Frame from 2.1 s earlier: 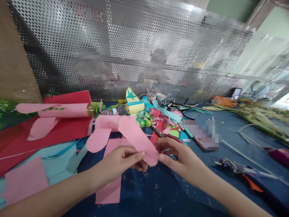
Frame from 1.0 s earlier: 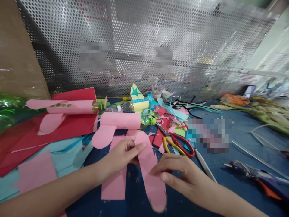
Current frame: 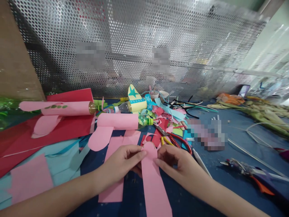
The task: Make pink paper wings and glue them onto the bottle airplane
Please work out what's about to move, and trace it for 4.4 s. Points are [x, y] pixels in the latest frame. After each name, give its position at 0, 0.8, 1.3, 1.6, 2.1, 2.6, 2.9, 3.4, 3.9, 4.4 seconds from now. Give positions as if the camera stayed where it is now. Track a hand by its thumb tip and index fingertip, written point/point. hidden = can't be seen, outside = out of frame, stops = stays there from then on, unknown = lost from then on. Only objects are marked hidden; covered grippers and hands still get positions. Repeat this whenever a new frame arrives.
pink paper wing with rounded ends: [155, 184] [153, 179] [158, 176] [162, 176] [155, 178] [147, 164] [149, 159] [149, 159] [149, 157] [147, 155]
left hand: [153, 152]/[147, 163] [146, 146]/[142, 149] [148, 148]/[143, 152] [149, 151]/[144, 155] [147, 147]/[142, 152] [136, 136]/[134, 139] [139, 139]/[137, 142] [146, 148]/[145, 152] [146, 154]/[145, 149] [145, 146]/[143, 148]
right hand: [157, 160]/[160, 164] [154, 156]/[157, 160] [154, 153]/[157, 157] [156, 151]/[159, 157] [154, 153]/[156, 155] [164, 178]/[146, 176] [158, 169]/[154, 164] [154, 166]/[165, 175] [154, 166]/[161, 172] [155, 164]/[155, 168]

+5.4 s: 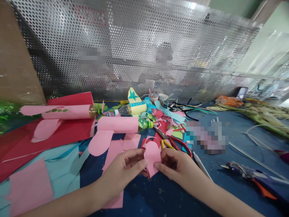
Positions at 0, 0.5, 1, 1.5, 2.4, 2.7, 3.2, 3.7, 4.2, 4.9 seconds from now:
pink paper wing with rounded ends: [152, 159] [151, 158] [151, 156] [151, 155] [152, 155] [150, 154] [147, 155] [145, 154] [146, 158] [147, 157]
left hand: [150, 161]/[150, 160] [150, 167]/[152, 159] [154, 172]/[154, 158] [155, 170]/[154, 162] [152, 173]/[154, 162] [151, 170]/[153, 164] [153, 172]/[152, 168] [152, 171]/[151, 167] [151, 172]/[150, 168] [151, 175]/[152, 166]
right hand: [155, 164]/[162, 170] [154, 165]/[161, 167] [153, 164]/[162, 169] [151, 169]/[159, 173] [150, 170]/[154, 176] [150, 169]/[156, 176] [151, 167]/[157, 160] [154, 167]/[153, 154] [154, 168]/[154, 169] [154, 166]/[154, 154]

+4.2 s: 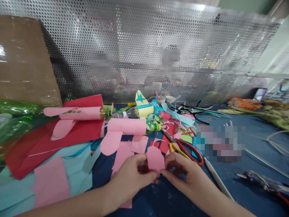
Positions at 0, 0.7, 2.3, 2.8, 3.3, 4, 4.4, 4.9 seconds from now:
pink paper wing with rounded ends: [155, 160] [156, 159] [165, 149] [164, 152] stops
pink-wrapped bottle airplane: [129, 127] [129, 127] [129, 127] [130, 128] [129, 124] [134, 118] [141, 131] [136, 130]
left hand: [160, 175]/[159, 170] [160, 178]/[161, 169] [115, 120]/[120, 114] [110, 132]/[118, 119] [113, 117]/[112, 124] [115, 117]/[121, 109] [124, 144]/[130, 127] [122, 118]/[125, 120]
right hand: [163, 171]/[163, 172] [164, 168]/[164, 156] [167, 164]/[164, 162] [166, 168]/[164, 165] stops

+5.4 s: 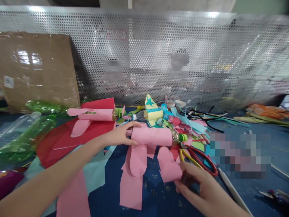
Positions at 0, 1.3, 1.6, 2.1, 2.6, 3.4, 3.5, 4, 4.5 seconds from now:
pink paper wing with rounded ends: [169, 166] [177, 181] [174, 176] [175, 178] [175, 178] [170, 173] [169, 173] [167, 170] [166, 164]
left hand: [138, 144]/[142, 129] [175, 173]/[173, 172] [176, 170]/[171, 171] [177, 170]/[173, 174] [173, 172]/[168, 166] [164, 183]/[167, 188] [163, 183]/[163, 186] [160, 179]/[159, 175] [162, 168]/[157, 163]
right hand: [176, 180]/[174, 182] [173, 180]/[170, 178] [176, 184]/[172, 180] [176, 182]/[171, 176] [180, 182]/[174, 177] [177, 188]/[177, 187] [177, 187]/[181, 190] [182, 188]/[178, 174] [189, 149]/[190, 153]

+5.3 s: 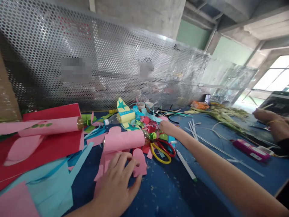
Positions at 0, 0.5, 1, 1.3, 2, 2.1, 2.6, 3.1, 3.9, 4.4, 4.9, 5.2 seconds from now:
pink paper wing with rounded ends: [140, 162] [140, 163] [140, 163] [140, 162] [140, 162] [140, 163] [140, 163] [141, 163] [143, 167] [142, 165] [142, 167] [141, 169]
wide light blue paper piece: [156, 119] [152, 113] [156, 118] [157, 120] [163, 120] [164, 120] [174, 119] [164, 198] [170, 148] [163, 147] stops
pink paper rectangle: [96, 140] [96, 140] [96, 140] [96, 140] [96, 140] [96, 140] [96, 140] [96, 140] [96, 140] [96, 140] [96, 140] [101, 133]
narrow pink paper scrap: hidden hidden hidden hidden hidden [159, 112] [163, 124] stops
left hand: [136, 172]/[139, 167] [137, 173]/[140, 167] [137, 174]/[141, 169] [137, 173]/[141, 169] [136, 173]/[141, 169] [136, 173]/[140, 168] [134, 174]/[139, 160] [134, 172]/[139, 159] [134, 177]/[146, 156] [134, 175]/[149, 159] [136, 180]/[149, 168] [138, 180]/[146, 174]
right hand: [157, 130]/[156, 125] [160, 118]/[159, 115] stops

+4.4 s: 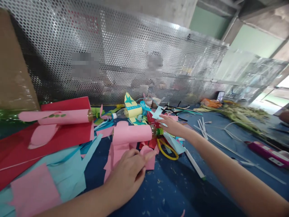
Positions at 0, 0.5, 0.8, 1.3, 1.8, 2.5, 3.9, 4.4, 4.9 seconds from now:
pink paper wing with rounded ends: [149, 158] [148, 159] [148, 162] [146, 156] [146, 153] [146, 153] [147, 151] [146, 149] [145, 148]
pink paper rectangle: [105, 132] [105, 132] [109, 126] [120, 112] [162, 187] [159, 186] [162, 173] [156, 176] [156, 177]
left hand: [141, 167]/[156, 152] [143, 171]/[156, 161] [144, 172]/[153, 167] [141, 166]/[147, 154] [144, 164]/[148, 167] [144, 168]/[148, 170] [150, 158]/[146, 149] [156, 168]/[151, 165] [155, 167]/[149, 159]
right hand: [159, 125]/[155, 123] [121, 125]/[118, 124] [95, 131]/[96, 131] [117, 108]/[116, 105] [158, 171]/[154, 172] [157, 172]/[153, 172] [164, 165]/[168, 156] [174, 149]/[173, 147] [169, 144]/[172, 145]

